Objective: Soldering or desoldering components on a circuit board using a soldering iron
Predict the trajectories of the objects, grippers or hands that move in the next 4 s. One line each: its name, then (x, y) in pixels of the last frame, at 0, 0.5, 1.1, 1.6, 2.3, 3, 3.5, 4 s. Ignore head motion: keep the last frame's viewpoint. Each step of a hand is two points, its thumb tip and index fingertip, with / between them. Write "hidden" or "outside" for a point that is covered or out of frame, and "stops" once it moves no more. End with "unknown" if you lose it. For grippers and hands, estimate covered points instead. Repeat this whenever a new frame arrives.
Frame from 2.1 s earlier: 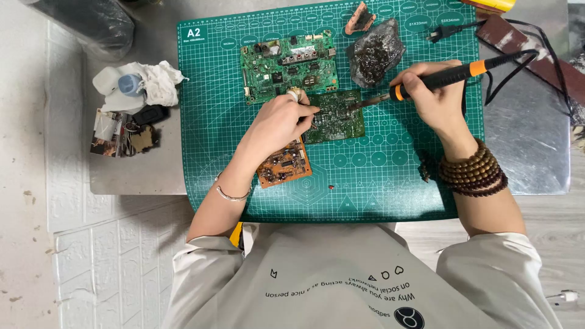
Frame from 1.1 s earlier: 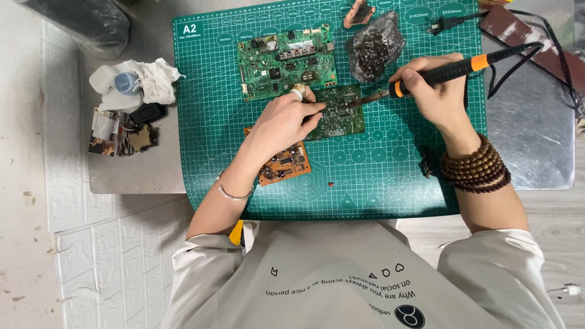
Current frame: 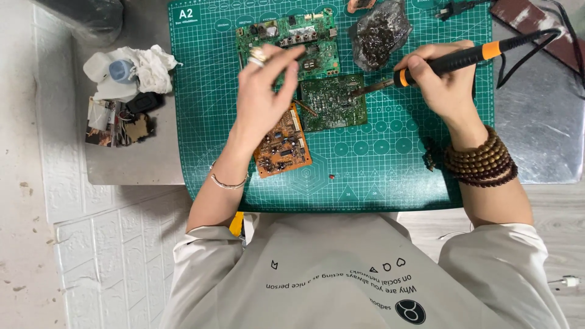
left hand: (296, 65)/(302, 48) (321, 92)/(331, 78) (322, 132)/(324, 111) (313, 117)/(319, 108) (309, 113)/(312, 108) (311, 110)/(315, 103) (316, 106)/(319, 100) (319, 105)/(322, 98)

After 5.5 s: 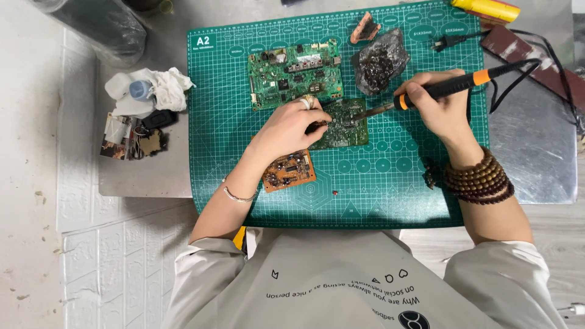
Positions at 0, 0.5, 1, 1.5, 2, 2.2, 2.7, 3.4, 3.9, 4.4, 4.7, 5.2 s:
black tweezers: (317, 125) (317, 106) (316, 107) (321, 106) (320, 116) (320, 116) (317, 118) stops
left hand: (325, 129)/(329, 121) (322, 112)/(319, 101) (316, 112)/(320, 106) (322, 109)/(326, 101) (321, 116)/(330, 112) (320, 115)/(329, 112) (323, 118)/(327, 113) (325, 124)/(327, 119) stops

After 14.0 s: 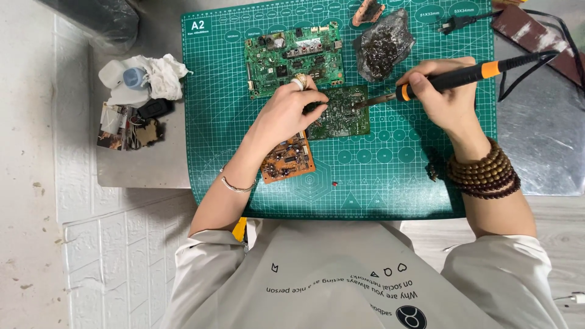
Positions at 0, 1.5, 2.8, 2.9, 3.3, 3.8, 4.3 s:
black and orange soldering iron: (448, 80) (437, 85) (420, 104) (404, 118) (355, 174) (408, 139) (431, 107)
right hand: (410, 70)/(401, 82) (400, 73)/(392, 87) (383, 92)/(382, 102) (371, 106)/(376, 114) (342, 152)/(352, 154) (375, 123)/(377, 127) (396, 94)/(391, 101)

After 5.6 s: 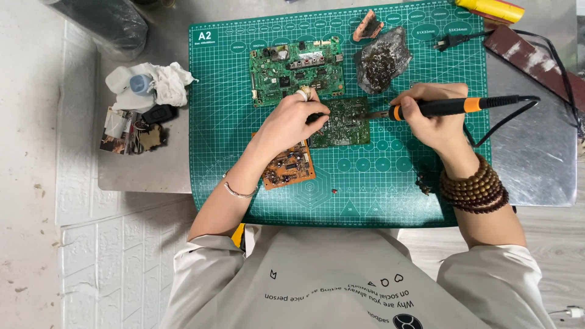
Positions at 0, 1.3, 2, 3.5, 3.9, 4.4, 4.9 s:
black and orange soldering iron: (435, 108) (433, 114) (433, 111) (412, 143) (417, 140) (425, 127) (422, 127)
right hand: (401, 97)/(394, 106) (398, 103)/(394, 112) (400, 100)/(394, 109) (380, 123)/(380, 132) (384, 122)/(383, 131) (391, 110)/(388, 119) (389, 110)/(385, 119)

